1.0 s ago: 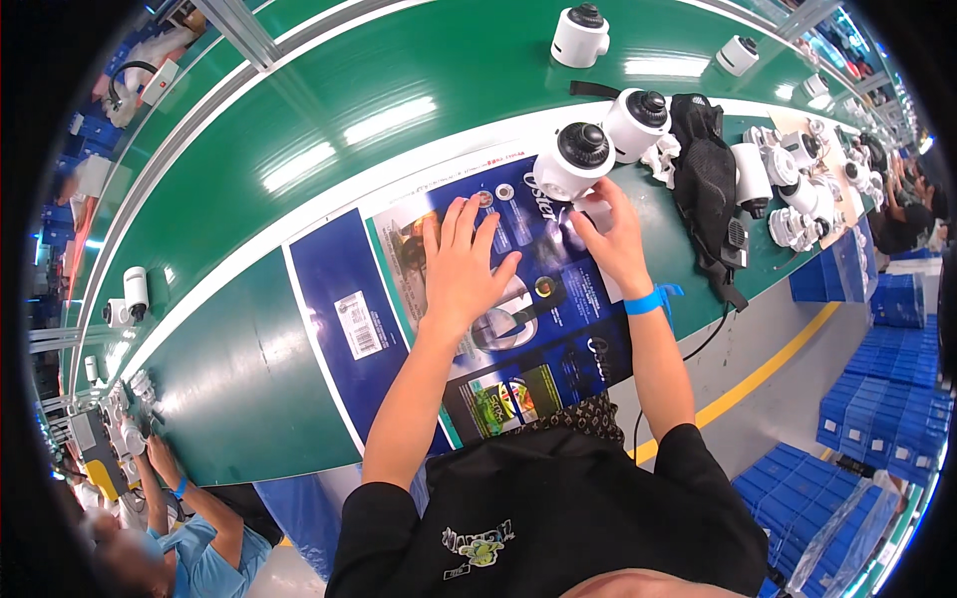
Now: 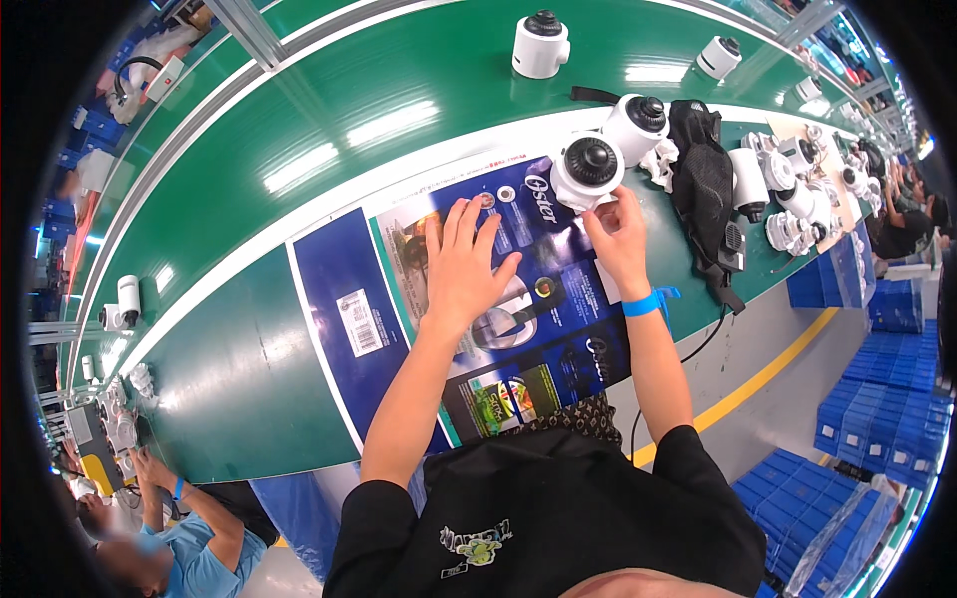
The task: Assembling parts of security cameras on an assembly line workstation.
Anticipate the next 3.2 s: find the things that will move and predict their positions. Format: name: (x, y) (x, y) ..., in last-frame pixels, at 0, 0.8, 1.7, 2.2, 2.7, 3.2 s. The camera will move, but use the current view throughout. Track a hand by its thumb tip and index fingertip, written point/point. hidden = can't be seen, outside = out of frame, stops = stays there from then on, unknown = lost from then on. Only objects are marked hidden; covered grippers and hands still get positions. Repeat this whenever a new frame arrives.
white cylindrical housing with black top: (540, 46) (540, 46) (459, 64) (533, 160) stops
left hand: (513, 257)/(493, 219) (510, 258)/(492, 220) (454, 65)/(410, 35) (511, 194)/(461, 152) (527, 226)/(519, 211) (510, 205)/(498, 196)

